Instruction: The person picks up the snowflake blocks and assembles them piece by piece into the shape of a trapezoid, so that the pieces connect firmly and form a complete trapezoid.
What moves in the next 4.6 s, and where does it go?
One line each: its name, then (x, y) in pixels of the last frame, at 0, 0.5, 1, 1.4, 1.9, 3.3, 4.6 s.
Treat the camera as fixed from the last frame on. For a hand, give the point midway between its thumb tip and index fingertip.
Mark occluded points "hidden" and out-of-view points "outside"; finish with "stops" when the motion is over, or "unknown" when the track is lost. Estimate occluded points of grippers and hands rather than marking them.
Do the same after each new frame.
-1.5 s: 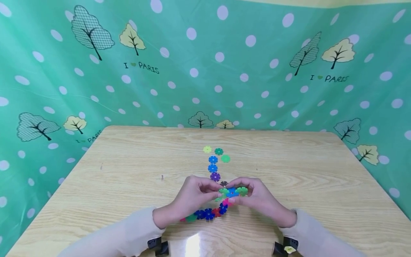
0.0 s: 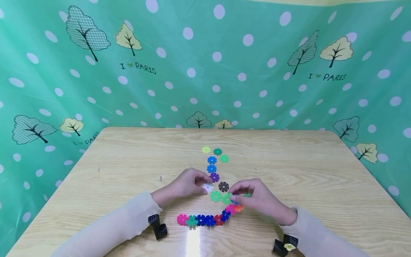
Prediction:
white snowflake block: (207, 187) (204, 186) (202, 185) (214, 190) (218, 196) (223, 201) (223, 203)
left hand: (207, 189) (204, 190) (200, 186) (211, 193) (215, 197) (215, 195) (214, 200)

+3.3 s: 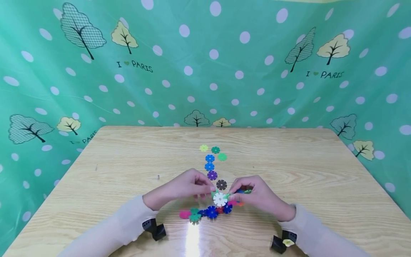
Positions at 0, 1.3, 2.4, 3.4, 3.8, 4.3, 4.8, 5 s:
multicolored chain of snowflake blocks: (233, 203) (234, 205) (234, 199) (234, 196) (235, 195) (235, 193) (236, 196) (240, 198)
white snowflake block: (220, 199) (220, 201) (221, 192) (222, 188) (223, 188) (224, 186) (226, 187) (229, 188)
light green snowflake block: (214, 194) (213, 194) (204, 186) (212, 186) (214, 187) (216, 185) (218, 185) (221, 186)
left hand: (212, 194) (212, 198) (202, 187) (208, 188) (211, 191) (212, 189) (214, 187) (217, 188)
right hand: (228, 198) (227, 199) (229, 191) (229, 187) stops

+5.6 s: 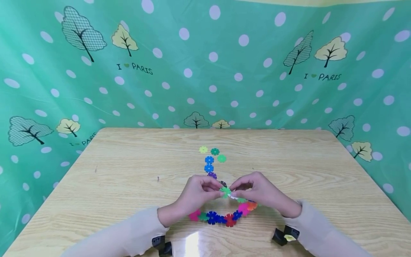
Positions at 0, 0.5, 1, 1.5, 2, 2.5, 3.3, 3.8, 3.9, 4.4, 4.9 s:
brown snowflake block: (223, 184) (223, 184) (223, 184) (221, 186) (221, 187) (215, 187) (221, 188) stops
left hand: (222, 194) (217, 192) (218, 185) (223, 188) (223, 189) (214, 188) (216, 189) stops

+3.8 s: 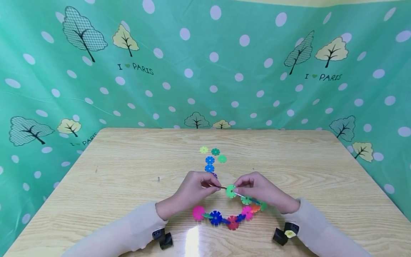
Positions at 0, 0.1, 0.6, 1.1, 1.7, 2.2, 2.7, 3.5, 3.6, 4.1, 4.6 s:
left hand: (218, 190) (218, 191) (218, 189) (218, 188) (221, 192) (223, 191) (222, 191) (219, 187) (216, 184) (203, 172) (209, 177)

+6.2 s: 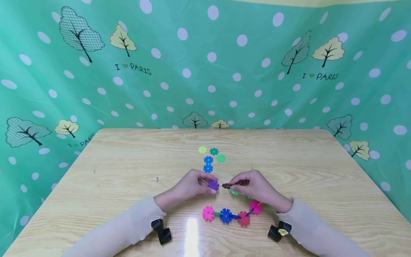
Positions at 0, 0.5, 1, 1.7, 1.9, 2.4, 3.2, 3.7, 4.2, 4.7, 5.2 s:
yellow snowflake block: (202, 150) (202, 150) (202, 150) (202, 150) (202, 150) (202, 150) (202, 150) (202, 150) (202, 151) (195, 156) (204, 177)
left hand: (215, 188) (215, 187) (215, 186) (216, 189) (217, 188) (218, 190) (198, 156) (200, 150) (200, 152) (193, 157) (200, 177)

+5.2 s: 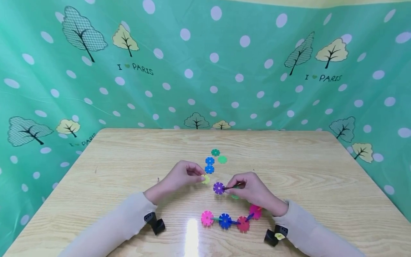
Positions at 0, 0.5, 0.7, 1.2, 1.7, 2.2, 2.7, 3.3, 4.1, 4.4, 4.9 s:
multicolored chain of snowflake blocks: (256, 212) (255, 211) (255, 212) (255, 211) (256, 211) (256, 210) (258, 208) (258, 205) (260, 206) stops
purple snowflake block: (218, 188) (219, 188) (219, 187) (220, 187) (221, 187) (222, 186) (223, 184) (223, 183) (226, 185) stops
yellow snowflake block: (205, 178) (209, 184) (210, 184) (212, 183) (214, 183) (215, 183) (216, 181) (216, 180) (218, 179) stops
left hand: (202, 179) (204, 185) (205, 186) (208, 186) (209, 186) (211, 186) (212, 185) (212, 184) (214, 182) (208, 172) (205, 168)
right hand: (224, 193) (224, 192) (223, 192) (224, 191) (225, 190) (226, 190) (226, 187) (223, 183) stops

